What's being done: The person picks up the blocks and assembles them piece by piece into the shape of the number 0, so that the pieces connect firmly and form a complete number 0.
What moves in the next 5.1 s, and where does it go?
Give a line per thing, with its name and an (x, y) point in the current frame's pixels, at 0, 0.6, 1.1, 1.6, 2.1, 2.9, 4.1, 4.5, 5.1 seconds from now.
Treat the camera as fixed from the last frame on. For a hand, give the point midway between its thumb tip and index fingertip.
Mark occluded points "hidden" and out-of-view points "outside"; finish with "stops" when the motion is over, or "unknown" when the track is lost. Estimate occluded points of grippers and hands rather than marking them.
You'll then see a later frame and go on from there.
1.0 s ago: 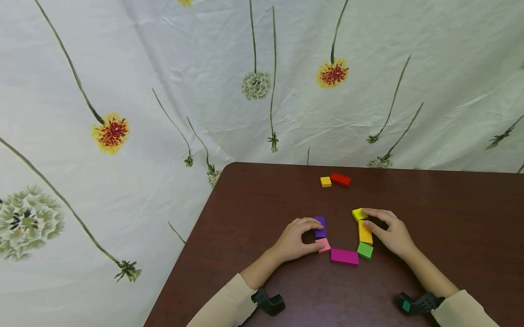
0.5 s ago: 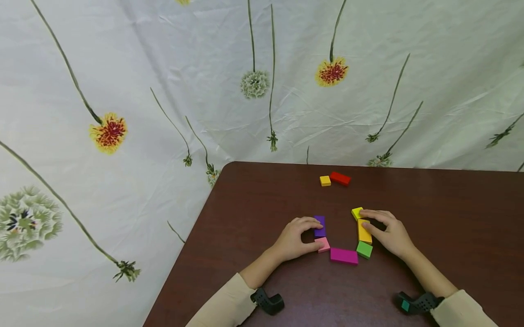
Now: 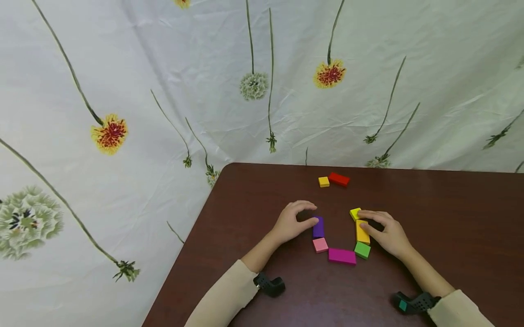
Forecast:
small golden-yellow square block: (323, 182) (323, 182) (324, 181) (323, 186) (324, 206) (323, 211) stops
left hand: (307, 213) (311, 178) (312, 181) (311, 185) (313, 204) (311, 209) (309, 213) stops

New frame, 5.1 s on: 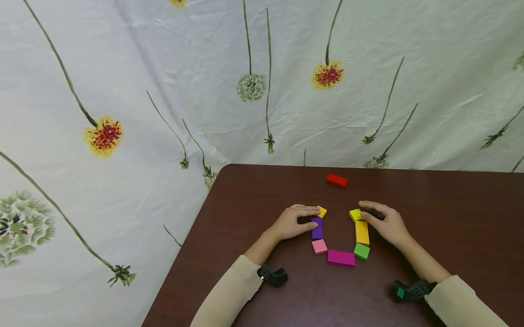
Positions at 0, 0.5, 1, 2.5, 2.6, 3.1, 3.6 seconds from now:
red rectangular block: (337, 180) (337, 180) (336, 180) (336, 200) (337, 202) (337, 206) (338, 207)
right hand: (349, 207) (336, 182) (332, 181) (333, 201) (333, 202) (332, 205) (332, 206)

